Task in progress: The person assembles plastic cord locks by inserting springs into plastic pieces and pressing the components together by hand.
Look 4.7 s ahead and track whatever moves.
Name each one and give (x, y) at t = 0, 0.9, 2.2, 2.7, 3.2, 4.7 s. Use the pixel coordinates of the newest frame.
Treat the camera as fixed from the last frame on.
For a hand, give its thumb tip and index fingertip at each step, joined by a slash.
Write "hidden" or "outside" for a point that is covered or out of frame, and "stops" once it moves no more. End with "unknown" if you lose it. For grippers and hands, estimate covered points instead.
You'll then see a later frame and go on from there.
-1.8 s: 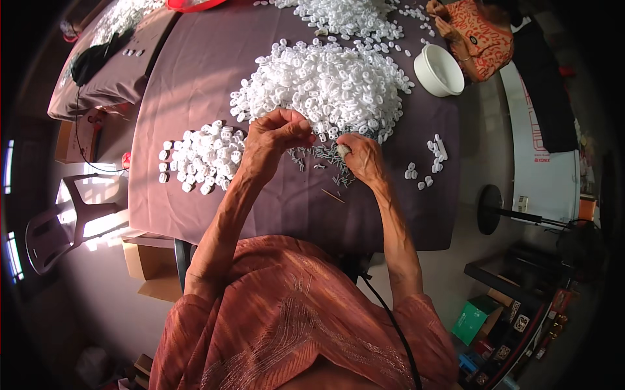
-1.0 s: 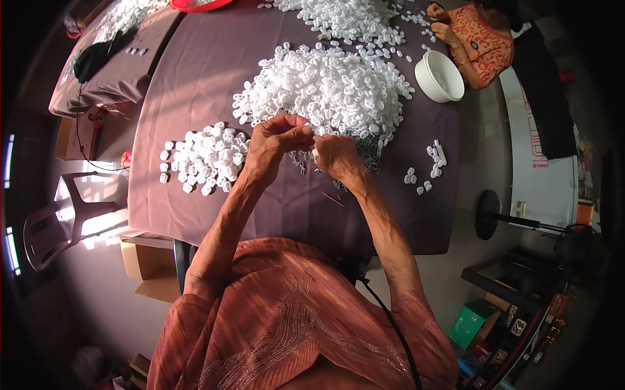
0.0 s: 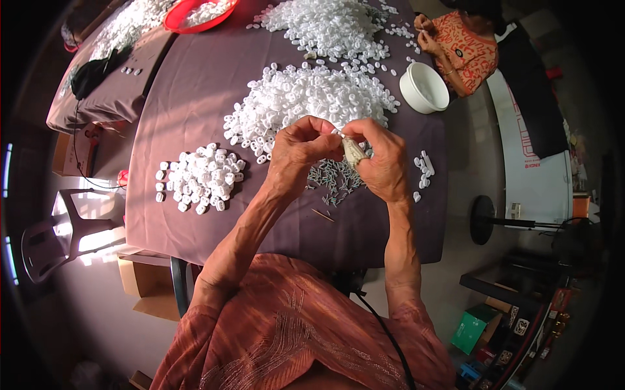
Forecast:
small white plastic cord lock plunger: (335, 132) (343, 130) (333, 134) (290, 106) (303, 114) (324, 128)
left hand: (335, 138)/(332, 134) (338, 135)/(342, 131) (332, 139)/(336, 137) (286, 110)/(290, 109) (301, 118)/(303, 116) (328, 133)/(328, 126)
right hand: (348, 142)/(348, 132) (378, 147)/(360, 126) (361, 144)/(346, 130) (336, 156)/(326, 148) (332, 151)/(330, 147) (356, 139)/(351, 126)

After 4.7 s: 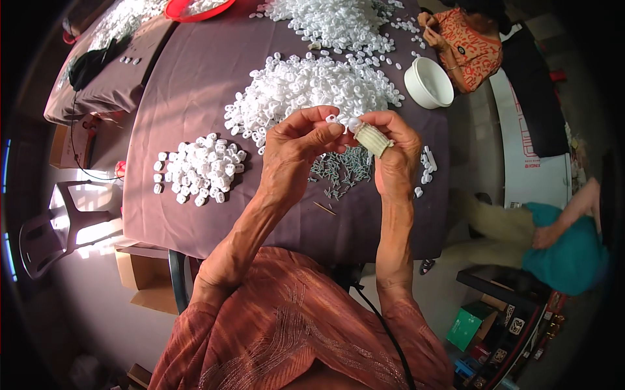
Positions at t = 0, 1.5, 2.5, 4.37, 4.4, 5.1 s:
left hand: (336, 125)/(336, 118) (346, 128)/(350, 129) (344, 125)/(350, 127) (339, 124)/(346, 131) (338, 123)/(344, 131) (337, 121)/(341, 128)
right hand: (364, 132)/(359, 119) (374, 131)/(367, 108) (374, 132)/(367, 109) (353, 142)/(351, 116) stops

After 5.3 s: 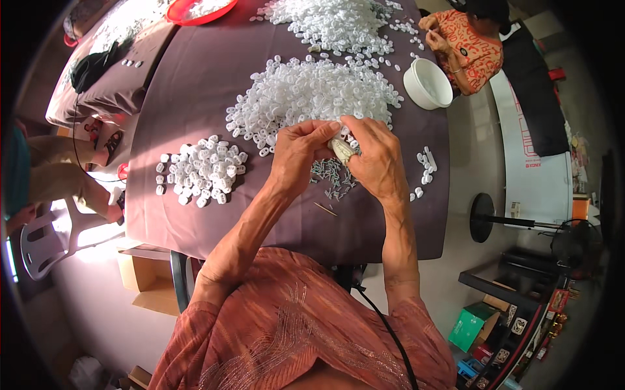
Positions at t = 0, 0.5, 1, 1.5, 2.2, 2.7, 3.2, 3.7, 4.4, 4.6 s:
white oval plastic cord lock housing: (344, 130) (341, 134) (339, 137) (339, 142) (335, 140) (337, 143) (336, 141) (338, 144) (347, 140) (352, 141)
left hand: (334, 124)/(339, 130) (331, 127)/(335, 133) (328, 130)/(334, 134) (329, 134)/(334, 138) (323, 132)/(329, 134) (326, 135)/(331, 138) (328, 134)/(332, 139) (330, 138)/(334, 139) (329, 131)/(339, 136) (332, 131)/(343, 138)
right hand: (348, 143)/(346, 119) (349, 143)/(344, 127) (348, 143)/(344, 135) (355, 148)/(344, 136) (349, 141)/(335, 129) (350, 147)/(342, 136) (356, 150)/(343, 136) (353, 150)/(344, 137) (349, 148)/(352, 131) (348, 152)/(357, 131)

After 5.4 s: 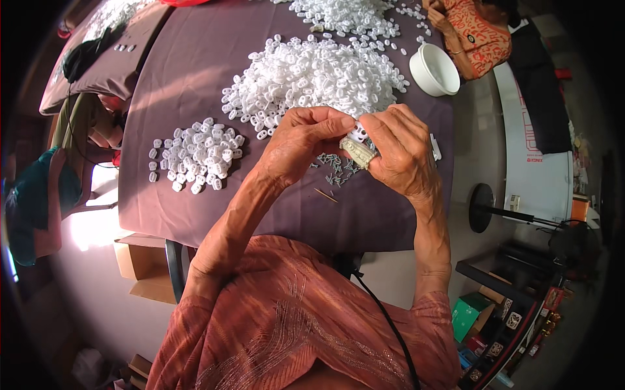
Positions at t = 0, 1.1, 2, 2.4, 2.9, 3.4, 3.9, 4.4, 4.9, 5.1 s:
white oval plastic cord lock housing: (358, 133) (357, 129) (357, 117) (357, 119) (269, 114) hidden hidden hidden hidden hidden
small white plastic cord lock plunger: hidden hidden hidden hidden hidden hidden (327, 142) (323, 151) (320, 157) (320, 159)
small heap of assembled white cord locks: (198, 155) (198, 155) (198, 155) (198, 155) (198, 155) (198, 155) (198, 155) (198, 155) (187, 154) (178, 155)
left hand: (345, 120)/(352, 125) (348, 119)/(353, 127) (342, 117)/(350, 116) (349, 122)/(352, 125) (262, 120)/(262, 121) (247, 168)/(241, 141) (262, 340)/(258, 345) (299, 188)/(287, 182) (243, 156)/(242, 140) (224, 159)/(223, 145)
right hand: (377, 143)/(367, 118) (364, 135)/(363, 119) (377, 128)/(368, 116) (377, 129)/(369, 119) (355, 126)/(348, 120) (334, 141)/(329, 137) (333, 148)/(333, 143) (332, 157)/(330, 150) (332, 163)/(328, 154) (330, 164)/(327, 156)

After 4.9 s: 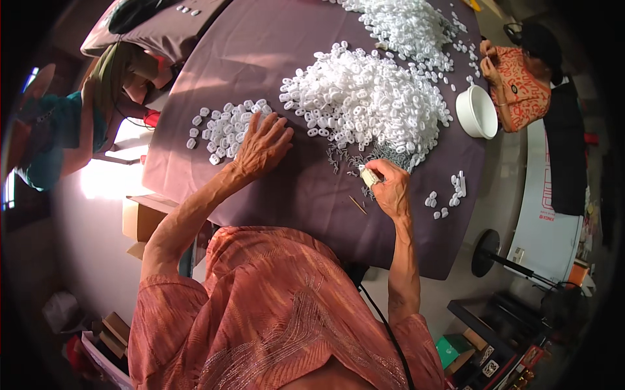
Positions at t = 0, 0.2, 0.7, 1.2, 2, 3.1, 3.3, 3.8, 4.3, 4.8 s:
small white plastic cord lock plunger: (361, 168) (362, 169) (356, 169) (354, 173) (387, 143) (374, 118) (357, 114) (354, 129) (370, 150) (398, 163)
small metal spring: hidden hidden hidden hidden hidden hidden hidden (363, 193) (375, 186) (404, 157)
small heap of assembled white cord locks: (232, 130) (223, 128) (212, 130) (220, 132) stops
left hand: (287, 147)/(290, 131) (266, 145)/(270, 132) (276, 124)/(278, 110) (316, 86)/(294, 64) (358, 118)/(358, 109) (370, 119)/(371, 120) (357, 116)/(359, 118) (349, 129)/(348, 129) (366, 150)/(367, 145) (393, 161)/(396, 153)
right hand: (371, 176)/(370, 167) (369, 177)/(368, 168) (364, 176)/(364, 168) (363, 181)/(361, 173) (391, 152)/(384, 144) (384, 145)/(382, 137) (373, 174)/(372, 168) (370, 206)/(370, 199) (379, 191)/(378, 188) (419, 176)/(412, 155)

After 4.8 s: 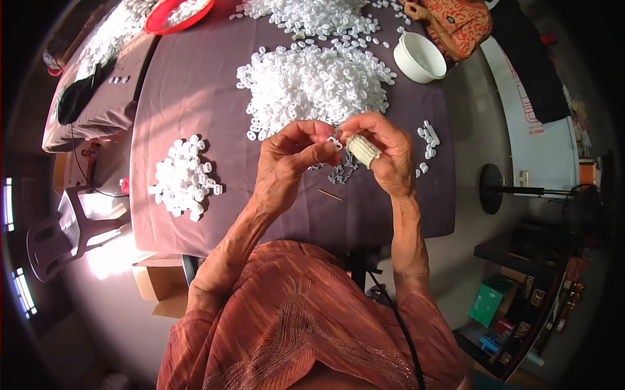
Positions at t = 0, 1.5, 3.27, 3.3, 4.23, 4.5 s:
small white plastic cord lock plunger: (335, 143) (332, 140) (287, 115) (293, 115) (320, 108) (319, 111)
white oval plastic cord lock housing: hidden hidden (318, 114) (322, 113) (336, 115) (334, 117)
left hand: (328, 143)/(331, 134) (326, 143)/(329, 135) (287, 118)/(287, 113) (293, 118)/(293, 112) (324, 111)/(323, 104) (322, 114)/(322, 107)
right hand: (363, 146)/(345, 129) (347, 143)/(333, 118) (330, 113)/(319, 116) (334, 113)/(323, 115) (359, 127)/(345, 108) (359, 127)/(343, 112)

